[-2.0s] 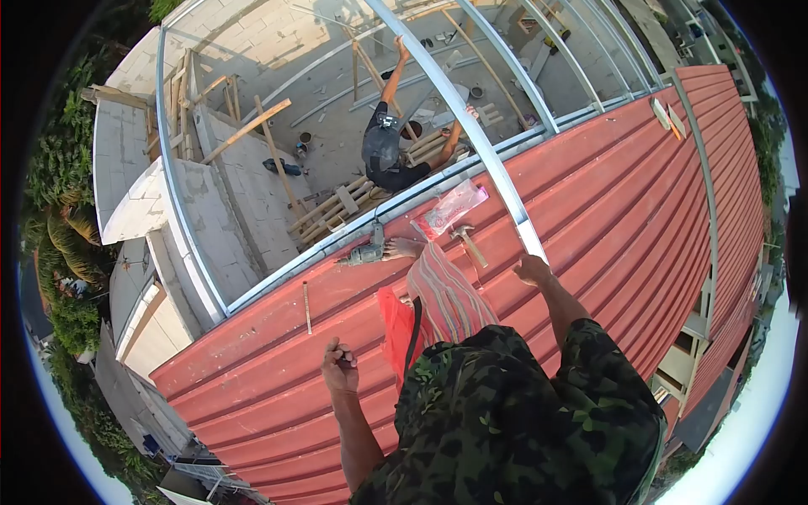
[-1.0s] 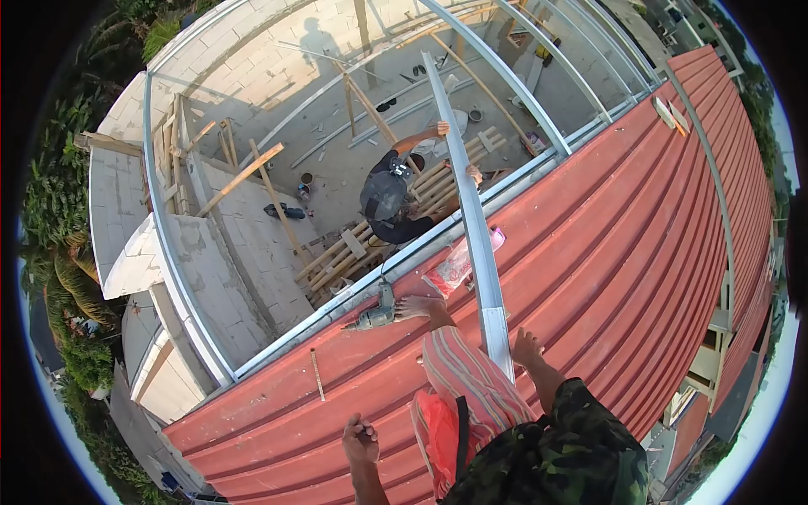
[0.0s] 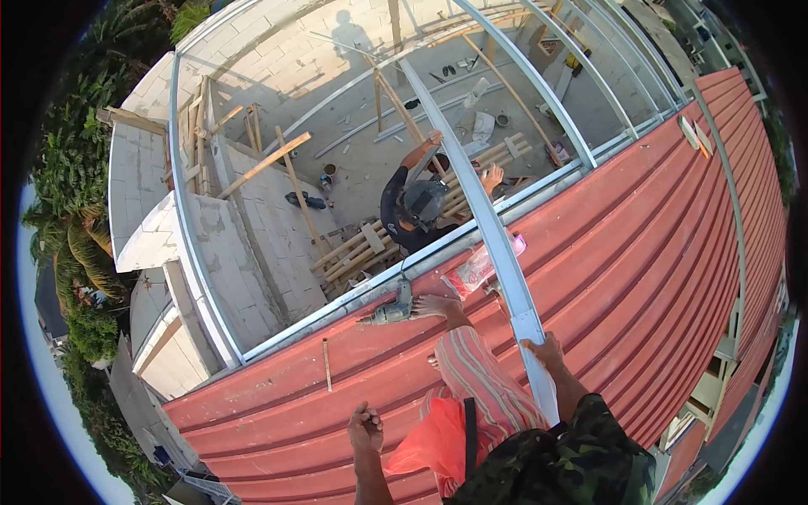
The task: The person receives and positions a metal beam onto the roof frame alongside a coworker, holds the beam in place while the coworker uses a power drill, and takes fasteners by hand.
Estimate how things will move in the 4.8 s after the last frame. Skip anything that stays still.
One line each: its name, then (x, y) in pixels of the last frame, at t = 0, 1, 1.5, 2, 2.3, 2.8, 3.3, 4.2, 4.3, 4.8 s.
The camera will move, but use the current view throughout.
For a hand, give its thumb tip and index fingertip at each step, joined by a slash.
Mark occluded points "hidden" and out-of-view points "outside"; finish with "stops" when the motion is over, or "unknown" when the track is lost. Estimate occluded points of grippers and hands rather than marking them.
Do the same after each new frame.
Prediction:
long silver metal beam: (470, 183) (486, 228) (425, 245) (431, 244) (428, 262) (455, 252) (418, 181) (473, 152) (487, 155) (483, 147)
small dark fasteners: (372, 422) (364, 440) (365, 469) (371, 467) (371, 468) (371, 470) (373, 456) (367, 460) (368, 456) (363, 454)
left hand: (365, 414)/(365, 402) (355, 435)/(353, 422) (355, 459)/(355, 450) (359, 457)/(362, 447) unknown
right hand: (523, 340)/(542, 335) (537, 335)/(552, 330) (535, 330)/(547, 325) (534, 317)/(548, 316) (534, 323)/(548, 321) (540, 332)/(559, 326) (548, 304)/(571, 288) (550, 220)/(564, 201) (558, 212)/(571, 188) (586, 199)/(601, 172)

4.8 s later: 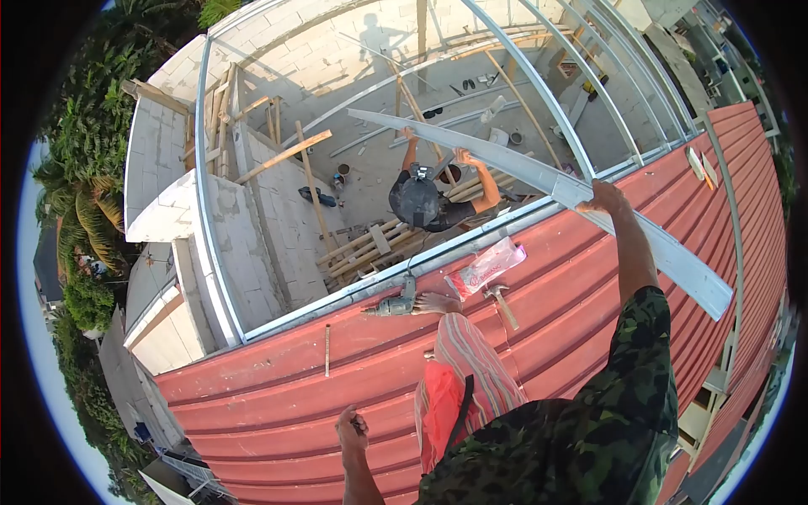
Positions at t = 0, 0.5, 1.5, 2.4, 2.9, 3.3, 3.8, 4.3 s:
long silver metal beam: (495, 157) (449, 123) (425, 127) (421, 106) stops
small dark fasteners: (359, 427) (358, 412) (376, 359) (365, 376) (363, 390) (366, 396) (356, 402) (355, 408)
left hand: (350, 413)/(354, 406) (350, 398)/(355, 392) (376, 345)/(381, 342) (363, 364)/(367, 361) (362, 379)/(367, 375) (363, 384)/(368, 380) (351, 389)/(356, 384) (350, 395)/(355, 390)
right hand: (580, 209)/(596, 187) (543, 262)/(562, 257) (511, 265)/(527, 262) (536, 260)/(558, 241) (538, 280)/(552, 265) (552, 279)/(561, 265) (562, 288)/(572, 278) (536, 299)/(544, 289)

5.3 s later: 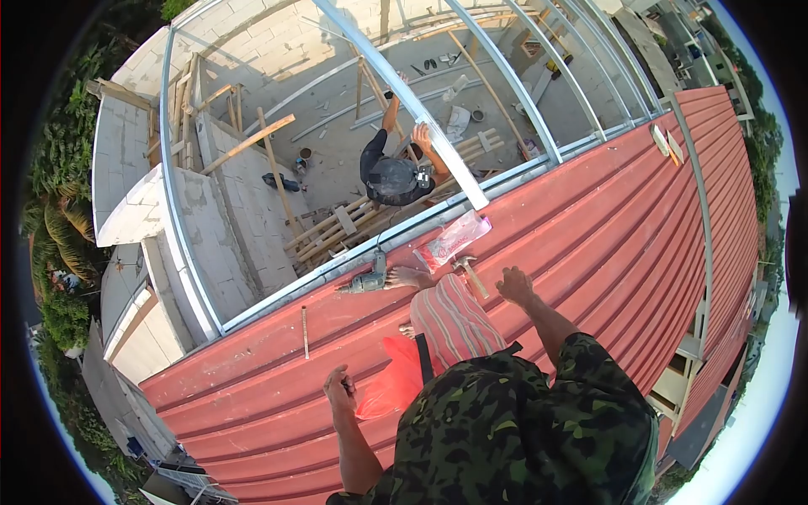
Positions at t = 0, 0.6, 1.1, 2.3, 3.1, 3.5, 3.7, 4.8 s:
small dark fasteners: (347, 385) (345, 382) (344, 379) (345, 372) (344, 366) (342, 365) (340, 361) (339, 371)
left hand: (341, 373)/(346, 366) (340, 369)/(344, 363) (340, 366)/(344, 360) (339, 359)/(343, 353) (339, 354)/(343, 348) (337, 352)/(341, 346) (336, 349)/(340, 343) (333, 357)/(337, 352)
right hand: (499, 284)/(505, 276) (495, 285)/(502, 277) (490, 285)/(497, 277) (482, 274)/(490, 267) (478, 266)/(485, 257) (473, 263)/(480, 254) (473, 260)/(480, 251) (469, 251)/(475, 245)

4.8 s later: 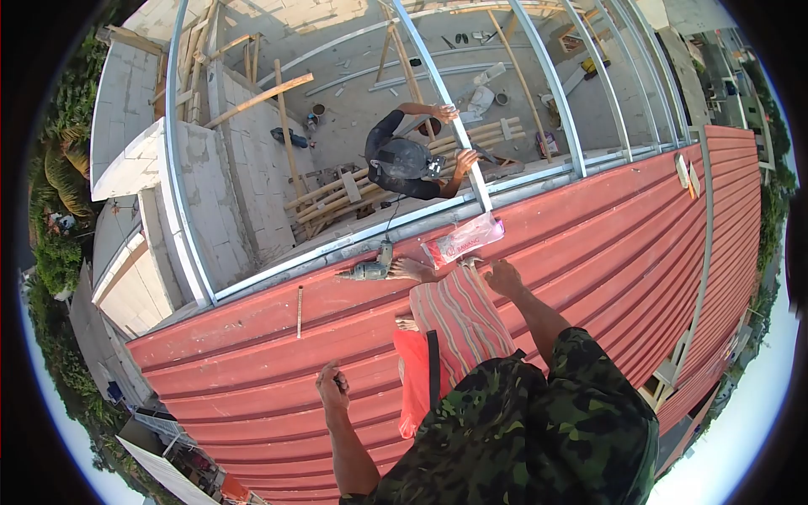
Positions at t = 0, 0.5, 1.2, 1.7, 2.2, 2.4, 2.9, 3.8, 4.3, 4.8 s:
small dark fasteners: (340, 383) (342, 376) (358, 412) (361, 413) (370, 422) (370, 423) (371, 422) (368, 431) (367, 428) (373, 428)
left hand: (335, 369)/(338, 362) (338, 364)/(342, 356) (351, 400)/(354, 394) (354, 404)/(356, 395) (363, 412)/(366, 404) (363, 413)/(365, 405) (364, 412)/(366, 404) (362, 422)/(362, 412) (360, 418)/(362, 410) (367, 419)/(369, 411)
right hand: (486, 275)/(492, 268) (495, 286)/(502, 277) (491, 311)/(500, 302) (495, 318)/(503, 308) (498, 323)/(505, 316) (499, 324)/(505, 318) (508, 328)/(514, 323) (516, 342)/(522, 335) stops

